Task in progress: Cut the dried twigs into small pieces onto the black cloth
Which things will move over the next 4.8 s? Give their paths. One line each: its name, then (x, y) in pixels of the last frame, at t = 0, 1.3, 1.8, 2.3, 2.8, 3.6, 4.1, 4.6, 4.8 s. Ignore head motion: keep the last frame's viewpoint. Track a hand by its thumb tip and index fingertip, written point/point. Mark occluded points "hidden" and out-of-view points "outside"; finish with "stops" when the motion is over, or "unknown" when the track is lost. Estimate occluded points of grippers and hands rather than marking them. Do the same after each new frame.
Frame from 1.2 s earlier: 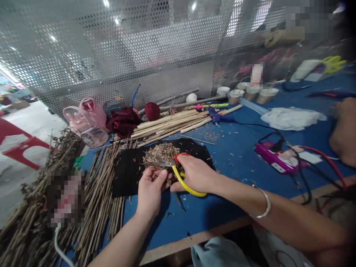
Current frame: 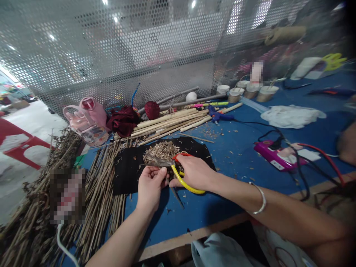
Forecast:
left hand: (166, 167)/(160, 169) (165, 166)/(162, 167) (163, 164)/(164, 166) (170, 169)/(170, 167) (169, 169)/(169, 167) (166, 167)/(170, 169) (165, 167)/(166, 167) stops
right hand: (169, 185)/(178, 166) (169, 182)/(179, 170) (173, 183)/(180, 165) (173, 187)/(178, 164) (169, 175)/(180, 168) (167, 184)/(176, 166) (168, 177)/(178, 169) (169, 185)/(177, 165) (169, 182)/(177, 165)

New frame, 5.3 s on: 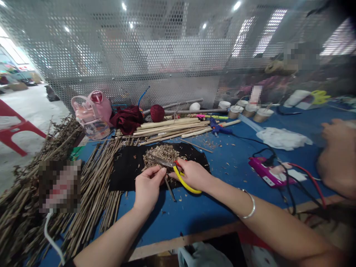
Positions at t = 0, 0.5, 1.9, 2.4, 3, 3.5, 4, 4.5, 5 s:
dried brown twig: (170, 188) (169, 184) (166, 182) (167, 184) (168, 185) (167, 182) (167, 183) (167, 182) (169, 178)
left hand: (166, 169)/(164, 167) (166, 167)/(167, 167) (164, 166)/(167, 169) (166, 168)/(169, 171) (166, 167)/(166, 168) (167, 169)/(165, 170) (166, 167)/(163, 165) (166, 166)/(166, 166) (170, 170)/(172, 172)
right hand: (170, 175)/(179, 171) (170, 189)/(176, 169) (168, 186)/(176, 169) (166, 184)/(176, 169) (167, 180)/(177, 170) (167, 186)/(176, 169) (167, 176)/(177, 172) (168, 180)/(177, 171) (167, 186)/(176, 168)

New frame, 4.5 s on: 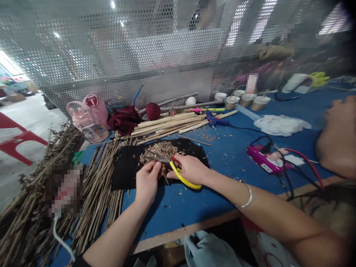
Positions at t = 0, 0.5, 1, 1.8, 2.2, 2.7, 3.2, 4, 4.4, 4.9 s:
dried brown twig: (166, 177) (167, 174) (167, 175) (164, 172) (164, 173) (165, 172) (166, 171) stops
left hand: (163, 163)/(164, 163) (168, 166)/(170, 167) (166, 165)/(165, 163) (164, 164)/(167, 165) (163, 163)/(162, 163) (163, 164)/(162, 166) (164, 164)/(165, 163) (164, 165)/(162, 161) (165, 165)/(163, 165) (165, 164)/(162, 164)

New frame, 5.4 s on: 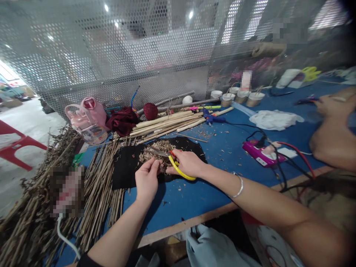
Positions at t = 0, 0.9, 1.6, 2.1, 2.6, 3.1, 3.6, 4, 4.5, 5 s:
yellow and red handled scissors: (171, 160) (171, 163) (170, 162) (170, 163) (170, 163) (169, 163) (170, 152) (169, 149) (166, 156) (166, 146)
left hand: (159, 160)/(160, 158) (165, 163)/(169, 163) (162, 162)/(166, 163) (164, 162)/(168, 162) (164, 162)/(168, 163) (163, 162)/(167, 163) (155, 156)/(157, 154) (154, 151)/(153, 149) (156, 154)/(157, 150) (157, 146)/(160, 143)
right hand: (166, 172)/(174, 160) (164, 176)/(171, 160) (165, 178)/(171, 159) (163, 176)/(170, 160) (163, 179)/(170, 159) (163, 171)/(172, 161) (164, 158)/(173, 155) (163, 156)/(170, 151) (159, 170)/(164, 153) (159, 160)/(167, 147)

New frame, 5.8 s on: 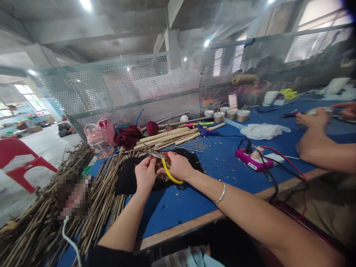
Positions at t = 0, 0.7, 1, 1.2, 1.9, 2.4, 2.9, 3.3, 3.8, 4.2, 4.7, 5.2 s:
right hand: (158, 172)/(168, 160) (159, 166)/(167, 162) (162, 165)/(168, 163) (161, 164)/(169, 161) (161, 169)/(168, 161) (160, 174)/(167, 161) stops

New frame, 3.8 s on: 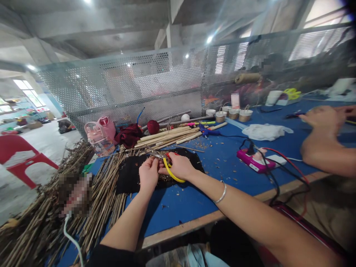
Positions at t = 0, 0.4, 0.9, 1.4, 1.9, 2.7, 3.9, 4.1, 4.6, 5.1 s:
left hand: (159, 158)/(162, 159) (159, 160)/(162, 160) (157, 159)/(160, 162) (156, 160)/(160, 162) (158, 160)/(162, 166) (157, 158)/(158, 157) (157, 156)/(158, 156) (158, 156)/(159, 155) (158, 157)/(158, 157) (156, 156)/(154, 153)

